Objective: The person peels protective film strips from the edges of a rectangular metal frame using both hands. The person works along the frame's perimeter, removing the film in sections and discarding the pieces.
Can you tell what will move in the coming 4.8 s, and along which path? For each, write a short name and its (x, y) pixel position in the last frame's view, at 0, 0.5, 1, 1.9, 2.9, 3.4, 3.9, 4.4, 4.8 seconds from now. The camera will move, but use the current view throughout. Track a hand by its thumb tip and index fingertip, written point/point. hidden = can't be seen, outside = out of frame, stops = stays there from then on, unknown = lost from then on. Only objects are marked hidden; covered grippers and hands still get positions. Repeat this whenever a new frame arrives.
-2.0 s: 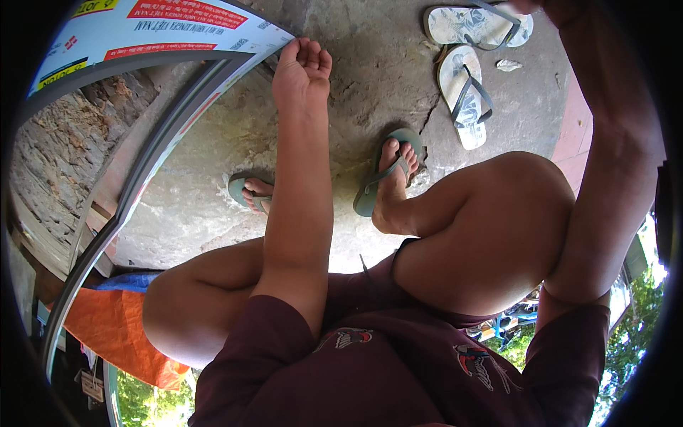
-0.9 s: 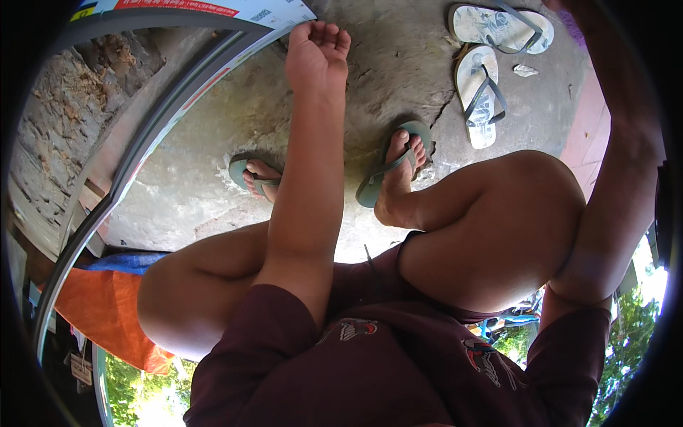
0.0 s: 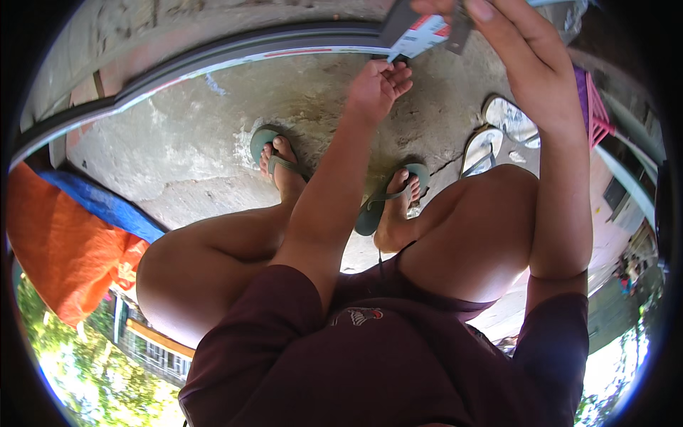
flat metal blade: (460, 30) outside (458, 8) (456, 30) (379, 51) hidden hidden hidden hidden
strip of protective film: (393, 57) (373, 60) (393, 54) (361, 53) (359, 60) (357, 63) (355, 62) (354, 60) (363, 52)
left hand: (384, 64)/(387, 68) (362, 75)/(366, 78) (396, 59)/(381, 53) (360, 66)/(349, 60) (361, 60)/(357, 63) stops
right hand: (465, 6)/(434, 3) outside outside (446, 3)/(434, 7) (397, 57)/(397, 51) (403, 58)/(371, 40) (402, 59)/(369, 42) (408, 67)/(382, 51) (401, 59)/(374, 44)

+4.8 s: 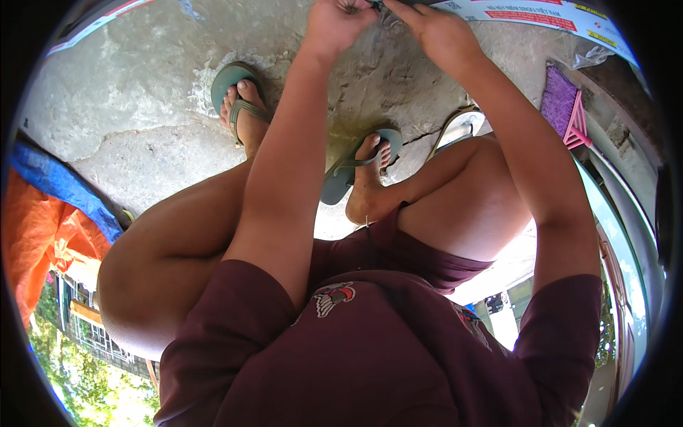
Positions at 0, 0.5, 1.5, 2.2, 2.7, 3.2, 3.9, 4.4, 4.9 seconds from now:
flat metal blade: hidden hidden hidden (475, 31) (459, 47) (550, 62) (542, 61) (548, 63) (540, 56)
strip of protective film: (374, 5) (372, 8) (361, 14) (390, 19) (404, 16) (403, 35) hidden hidden hidden
left hand: (370, 11)/(366, 14) (370, 14)/(361, 16) (350, 0)/(352, 5) (400, 23)/(390, 15) (414, 25)/(400, 13) (403, 42)/(394, 44) (414, 46)/(403, 39) (423, 23)/(426, 23) (424, 21)/(426, 19)
right hand: (416, 23)/(391, 0) (407, 23)/(388, 6) (422, 30)/(407, 18) (491, 44)/(477, 19) (484, 57)/(463, 27) (564, 85)/(548, 46) (562, 86)/(542, 43) (568, 89)/(553, 43) (561, 84)/(545, 37)

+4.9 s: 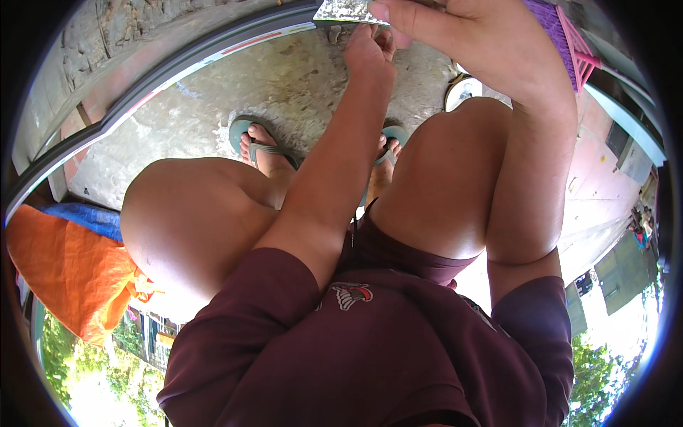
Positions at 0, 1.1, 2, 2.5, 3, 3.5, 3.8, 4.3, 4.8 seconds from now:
flat metal blade: (345, 11) (350, 14) (371, 18) (373, 15) hidden hidden hidden (390, 11) (368, 0)
left hand: (364, 18)/(368, 15) (365, 13)/(369, 19) (359, 25)/(358, 24) (363, 21)/(366, 26) (354, 24)/(358, 21) (361, 25)/(363, 26) (361, 24)/(360, 27) (368, 13)/(371, 20) (359, 27)/(368, 29)
right hand: (388, 11)/outside (385, 14)/outside (387, 15)/outside (379, 12)/outside (380, 8)/outside outside outside (399, 10)/outside (400, 6)/outside

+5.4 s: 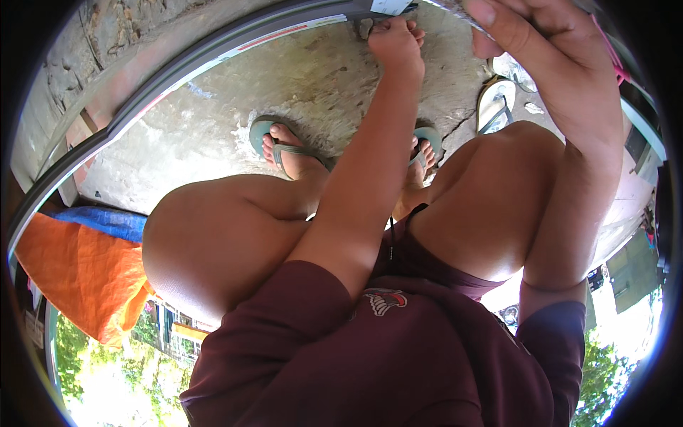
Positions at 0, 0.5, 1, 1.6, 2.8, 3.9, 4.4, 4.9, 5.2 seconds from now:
flat metal blade: (450, 9) hidden hidden hidden hidden outside hidden hidden hidden
right hand: (472, 16)/outside outside outside outside outside (429, 6)/outside (416, 5)/outside (418, 0)/(416, 1) outside/(422, 2)

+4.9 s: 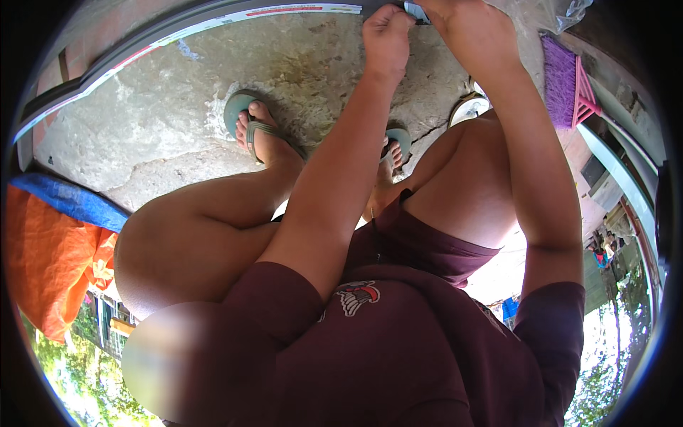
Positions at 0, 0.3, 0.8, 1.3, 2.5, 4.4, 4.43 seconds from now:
flat metal blade: hidden hidden hidden (456, 32) (490, 124) hidden hidden
strip of protective film: (417, 14) (423, 17) (421, 16) (415, 36) hidden hidden hidden
left hand: (401, 16)/(409, 19) (404, 19)/(410, 21) (408, 20)/(411, 24) (399, 22)/(405, 27) (382, 106)/(360, 105) (126, 74)/(113, 76) (125, 73)/(112, 76)
right hand: (436, 12)/(433, 13) (441, 13)/(438, 15) (437, 17)/(435, 17) (474, 44)/(470, 33) (481, 117)/(479, 111) unknown

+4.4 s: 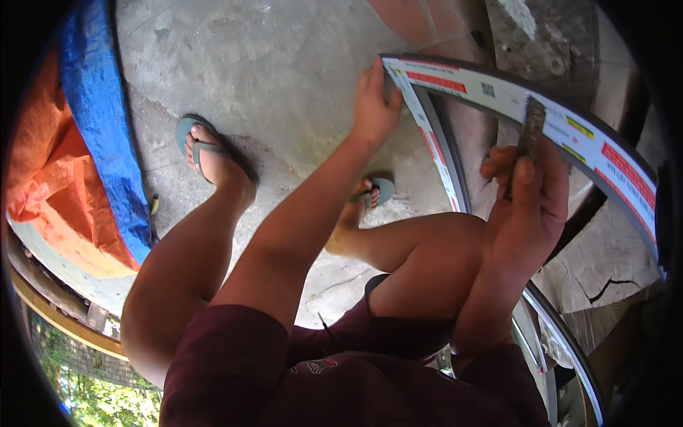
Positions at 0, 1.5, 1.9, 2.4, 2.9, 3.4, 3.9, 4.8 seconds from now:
flat metal blade: (530, 133) (488, 60) (485, 60) (483, 61) (483, 59) stops
left hand: (389, 87)/(375, 55) (394, 83)/(384, 54) (392, 79)/(384, 55) (394, 76)/(384, 53) (393, 76)/(386, 53) (397, 82)/(389, 57) (392, 78)/(384, 50) (391, 70)/(386, 49)
right hand: (516, 163)/(522, 126) (493, 85)/(494, 60) (489, 83)/(491, 60) (489, 85)/(490, 61) (492, 83)/(492, 61) (491, 78)/(490, 55) stops

